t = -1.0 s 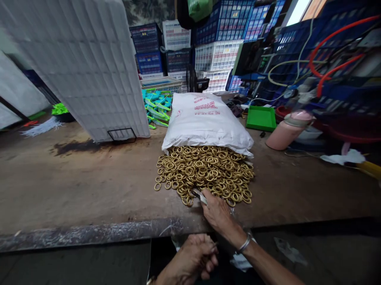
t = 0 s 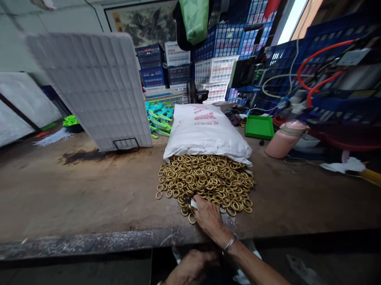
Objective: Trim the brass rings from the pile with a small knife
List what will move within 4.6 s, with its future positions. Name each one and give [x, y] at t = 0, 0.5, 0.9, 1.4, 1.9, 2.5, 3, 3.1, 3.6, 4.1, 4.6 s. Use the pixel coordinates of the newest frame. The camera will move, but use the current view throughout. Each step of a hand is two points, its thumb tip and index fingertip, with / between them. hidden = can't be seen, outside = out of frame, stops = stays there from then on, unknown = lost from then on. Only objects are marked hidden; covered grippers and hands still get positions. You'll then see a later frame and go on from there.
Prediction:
small knife: [193, 203] [199, 203] [208, 209] [210, 209] [205, 222] [200, 209] [194, 206] [195, 205] [196, 208] [204, 208] [203, 206]
brass ring: [192, 219] [192, 219] [195, 209] [199, 213] [196, 217] [191, 231] [185, 237] [184, 237] [183, 237] hidden hidden
left hand: [219, 256]/[222, 256] [195, 219]/[194, 217] [197, 207]/[196, 215] [202, 210]/[202, 219] [201, 214]/[200, 221] [192, 227]/[194, 235] [186, 218]/[188, 226] [186, 218]/[187, 224] [188, 215]/[187, 222] [196, 214]/[197, 222] [193, 214]/[198, 226]
right hand: [199, 208]/[196, 205] [202, 209]/[197, 207] [202, 204]/[202, 211] [201, 207]/[203, 215] [212, 228]/[204, 224] [206, 213]/[201, 210] [201, 210]/[198, 206] [201, 210]/[199, 206] [200, 210]/[198, 206] [196, 209]/[196, 213] [196, 209]/[197, 218]

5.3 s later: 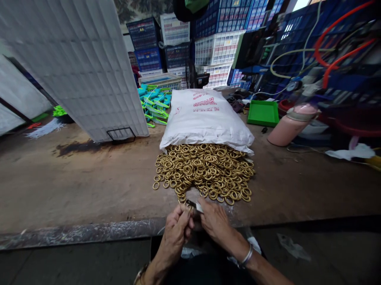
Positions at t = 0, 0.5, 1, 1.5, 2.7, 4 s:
small knife: [196, 206] [194, 212] [191, 210] [189, 208] [199, 198] [197, 206]
brass ring: [190, 208] [178, 213] [179, 220] [165, 228] hidden hidden
left hand: [190, 209]/[192, 221] [180, 211]/[183, 220] [180, 216]/[186, 227] [170, 211]/[171, 210] [192, 208]/[194, 217] [186, 215]/[189, 226]
right hand: [207, 212]/[199, 208] [202, 218]/[193, 214] unknown

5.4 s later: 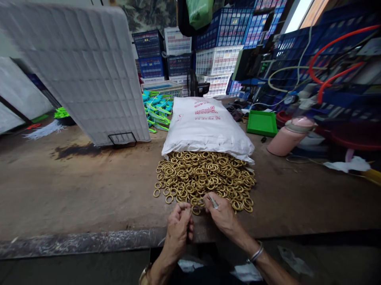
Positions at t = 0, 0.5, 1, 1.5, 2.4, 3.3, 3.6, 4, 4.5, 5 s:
small knife: [213, 202] [213, 200] [214, 198] [211, 202] [219, 204] [213, 200] [211, 205] [209, 205] [203, 221] [212, 216]
brass ring: [196, 209] [200, 205] [201, 203] [196, 203] hidden hidden hidden hidden hidden hidden
brass ring: hidden hidden hidden [203, 209] [203, 209] [206, 209] [203, 213] [200, 220] [198, 223] [193, 236]
left hand: [190, 207]/[189, 208] [195, 207]/[195, 204] [200, 208]/[201, 209] [197, 206]/[197, 213] [193, 195]/[187, 205] [205, 213]/[207, 216] [203, 213]/[201, 220] [196, 216]/[197, 224] [197, 217]/[196, 223] [188, 230]/[189, 241]
right hand: [205, 198]/[207, 208] [204, 199]/[208, 208] [206, 198]/[209, 208] [204, 202]/[210, 212] [210, 199]/[213, 209] [204, 201]/[209, 211] [201, 205]/[206, 215] [201, 207]/[205, 221] [211, 228]/[201, 223] [218, 223]/[211, 219]

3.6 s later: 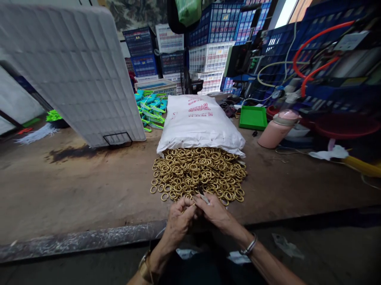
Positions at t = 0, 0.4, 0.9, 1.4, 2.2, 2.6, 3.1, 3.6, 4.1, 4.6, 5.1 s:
small knife: [204, 197] [202, 197] [198, 212] [206, 207] [192, 204] [204, 195] [201, 198] [198, 201] [201, 207] [196, 208] [194, 194]
brass ring: [194, 203] [191, 210] [190, 212] [185, 224] [169, 226] hidden hidden hidden hidden hidden hidden
brass ring: hidden hidden hidden [191, 208] [193, 205] [194, 203] [191, 207] [190, 207] [190, 207] [188, 208] [183, 216]
left hand: [197, 204]/[195, 211] [190, 207]/[191, 215] [190, 208]/[190, 214] [182, 220]/[183, 231] [174, 209]/[175, 216] [189, 207]/[188, 201] [189, 208]/[192, 209] [190, 207]/[192, 217] [187, 205]/[189, 214] [190, 209]/[190, 218] [183, 210]/[188, 217]
right hand: [195, 197]/[199, 206] [195, 199]/[198, 212] [205, 219]/[196, 214] [212, 214]/[205, 211] [198, 207]/[194, 205] [194, 200]/[197, 203] [192, 201]/[194, 209] [191, 203]/[194, 210] [197, 207]/[196, 214] [205, 214]/[197, 211] [199, 197]/[197, 194]

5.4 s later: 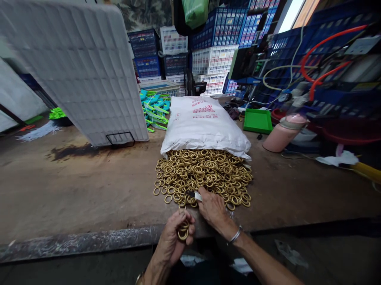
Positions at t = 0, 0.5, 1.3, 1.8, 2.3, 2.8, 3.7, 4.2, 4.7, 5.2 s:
small knife: [196, 196] [207, 197] [208, 190] [205, 197] [203, 199] [201, 198] [196, 206] [193, 202] [194, 200] [198, 203]
brass ring: hidden [195, 203] [198, 205] [194, 202] [193, 201] [191, 201] [187, 204] [184, 210] [176, 219] hidden
left hand: [186, 214]/[189, 216] [191, 204]/[192, 206] [197, 211]/[201, 206] [192, 204]/[197, 203] [191, 204]/[193, 204] [192, 204]/[192, 207] [189, 202]/[188, 207] [185, 209]/[183, 217] [177, 202]/[181, 209] [181, 206]/[179, 209]
right hand: [203, 200]/[199, 197] [202, 198]/[204, 204] [199, 198]/[204, 203] [198, 198]/[200, 204] [195, 199]/[200, 207] [194, 198]/[199, 207] [203, 212]/[194, 208] [199, 210]/[193, 207] [185, 203]/[184, 211] [190, 201]/[187, 203]

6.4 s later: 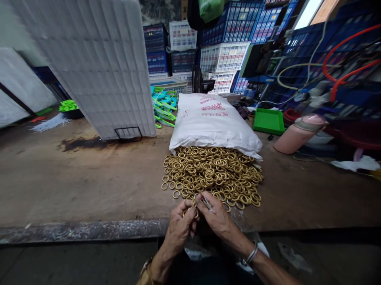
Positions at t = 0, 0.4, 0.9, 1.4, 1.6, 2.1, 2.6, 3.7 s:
small knife: [206, 202] [207, 202] [201, 207] [200, 203] [204, 202] [203, 204] [201, 211] [201, 211]
brass ring: [194, 203] [194, 204] [190, 205] [189, 209] [190, 207] [190, 211] [190, 214] [190, 217]
left hand: [196, 206]/[196, 211] [194, 205]/[192, 210] [190, 203]/[189, 208] [188, 211]/[188, 218] [187, 212]/[186, 217] [185, 211]/[188, 211] stops
right hand: [196, 199]/[199, 207] [198, 198]/[199, 206] [209, 216]/[197, 209] [205, 212]/[199, 208] [199, 201]/[199, 209] [192, 207]/[192, 210] [190, 209]/[191, 214] [192, 209]/[193, 215]

